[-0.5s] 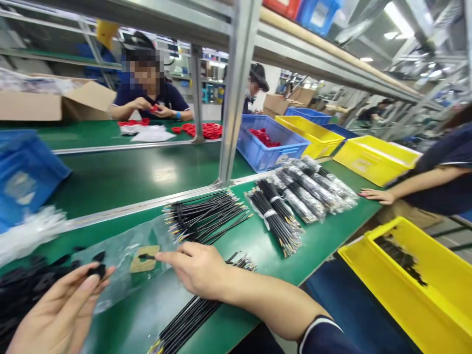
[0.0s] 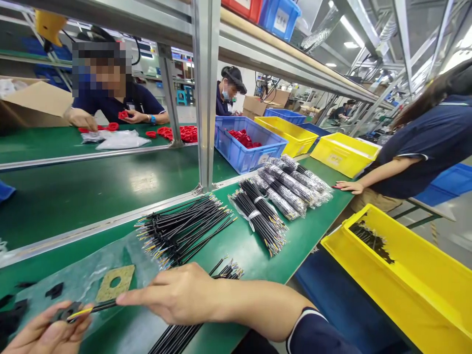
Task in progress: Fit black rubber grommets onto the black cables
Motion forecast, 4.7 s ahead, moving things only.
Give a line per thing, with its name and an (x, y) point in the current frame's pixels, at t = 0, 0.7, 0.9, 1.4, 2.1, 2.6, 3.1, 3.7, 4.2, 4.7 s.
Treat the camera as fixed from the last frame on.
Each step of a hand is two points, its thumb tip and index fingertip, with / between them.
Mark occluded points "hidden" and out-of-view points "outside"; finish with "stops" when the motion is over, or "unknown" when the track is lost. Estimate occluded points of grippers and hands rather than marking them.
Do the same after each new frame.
black cable with colored wire ends: (159, 292) (185, 295) (170, 310) (172, 311) (192, 284) (178, 300) (188, 278) (205, 245) stops
black rubber grommet: hidden (95, 305) (92, 311) (95, 311) (131, 317) (141, 325) (151, 304) (186, 266) (180, 273) (180, 273)
right hand: (139, 305)/(118, 297) (152, 304)/(116, 312) (142, 320)/(98, 327) (150, 318)/(90, 338) (159, 310)/(127, 324) (130, 333)/(130, 332) (146, 310)/(144, 307) (178, 256)/(184, 241) (171, 335)/(174, 340) (168, 330)/(179, 330)

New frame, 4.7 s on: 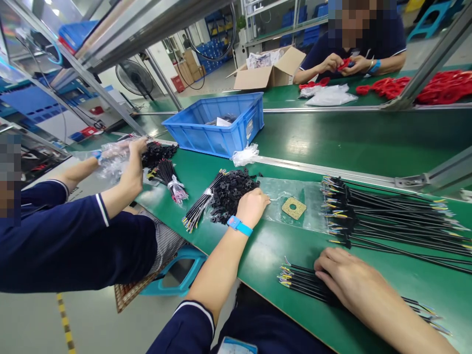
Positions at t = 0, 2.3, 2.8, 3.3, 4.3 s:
black cable with colored wire ends: hidden (196, 252) (267, 243) (359, 255) (352, 260)
black rubber grommet: hidden (265, 187) (263, 186) (261, 185) (291, 203)
left hand: (267, 201)/(268, 202) (231, 152)/(228, 149) unknown
right hand: (317, 266)/(322, 275) (169, 245)/(157, 245) (249, 232)/(247, 222) (321, 229)/(315, 223) (330, 238)/(314, 215)

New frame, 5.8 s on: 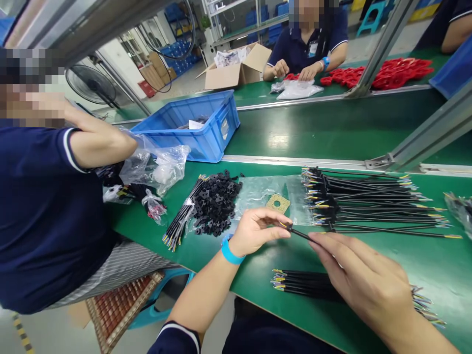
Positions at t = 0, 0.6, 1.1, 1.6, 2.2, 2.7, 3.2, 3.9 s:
black cable with colored wire ends: (348, 263) (343, 266) (337, 268) (341, 269) (405, 237) (399, 237) (377, 241) (377, 241)
black rubber grommet: (288, 227) (296, 241) (301, 245) (303, 247) (336, 233) (339, 231) (334, 233) (334, 233)
left hand: (295, 235)/(291, 224) (298, 250)/(297, 240) (302, 256)/(304, 224) (303, 258)/(303, 217) (277, 220)/(257, 187) (265, 211)/(243, 185) (213, 223)/(215, 220) (233, 231)/(234, 229)
right hand: (319, 243)/(313, 236) (311, 247)/(302, 248) (305, 250)/(298, 249) (306, 254)/(298, 255) (369, 228)/(360, 223) (362, 229)/(351, 221) (338, 254)/(334, 244) (310, 278)/(311, 281)

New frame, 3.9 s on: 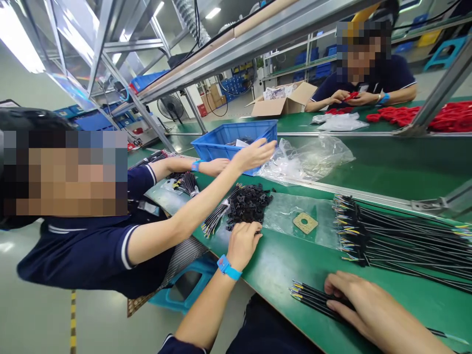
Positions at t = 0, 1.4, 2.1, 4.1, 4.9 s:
black cable with colored wire ends: hidden (376, 287) (364, 269) (372, 285) (368, 282)
black rubber grommet: (259, 231) (288, 202) (301, 214) (325, 256) (324, 249)
left hand: (259, 234)/(260, 232) (292, 205)/(288, 197) (303, 215)/(304, 213) (326, 262)/(330, 256) (328, 262)/(330, 228)
right hand: (330, 296)/(330, 300) (339, 250)/(323, 236) (341, 249)/(328, 225) unknown

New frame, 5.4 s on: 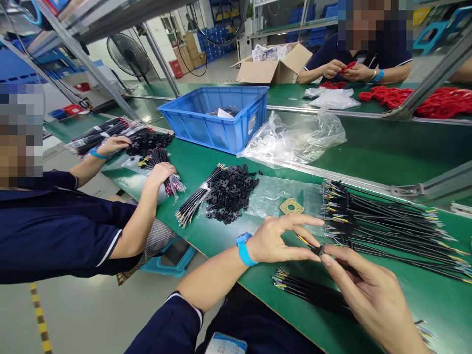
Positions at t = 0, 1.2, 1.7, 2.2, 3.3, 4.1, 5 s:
black cable with colored wire ends: (360, 285) (384, 247) (402, 254) stops
black rubber grommet: (319, 251) (362, 246) (375, 256) stops
black cable with colored wire ends: hidden hidden hidden (339, 298) (353, 271) (353, 266) (350, 261)
black rubber grommet: hidden hidden hidden hidden (262, 192) (292, 206) (293, 210)
left hand: (321, 263)/(324, 223) (296, 211)/(293, 184) unknown
right hand: (323, 260)/(319, 256) (349, 240)/(350, 233) (310, 278)/(313, 268) (316, 283)/(315, 283) (329, 241)/(313, 225) (326, 238)/(320, 218) (343, 256)/(322, 227)

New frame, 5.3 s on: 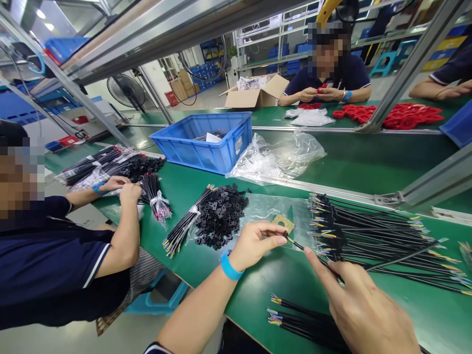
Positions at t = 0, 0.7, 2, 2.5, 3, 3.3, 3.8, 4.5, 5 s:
black cable with colored wire ends: (392, 261) (392, 261) (392, 261) (392, 261) (392, 261) (392, 261) (392, 261) (392, 261) (413, 287)
black cable with colored wire ends: (345, 285) (349, 295) (341, 296) (349, 304) (350, 314) (355, 311) (356, 315) (392, 231) (380, 228)
black rubber grommet: (285, 235) (292, 241) hidden (300, 271) (300, 279) (302, 281) (303, 276) (346, 221) (338, 224)
right hand: (344, 285)/(311, 249) (347, 288)/(316, 253) (304, 274)/(299, 267) (313, 280)/(304, 282) (309, 283)/(313, 309) (311, 282)/(322, 314) (306, 284)/(301, 282) (367, 232)/(351, 218) (392, 280)/(380, 275)

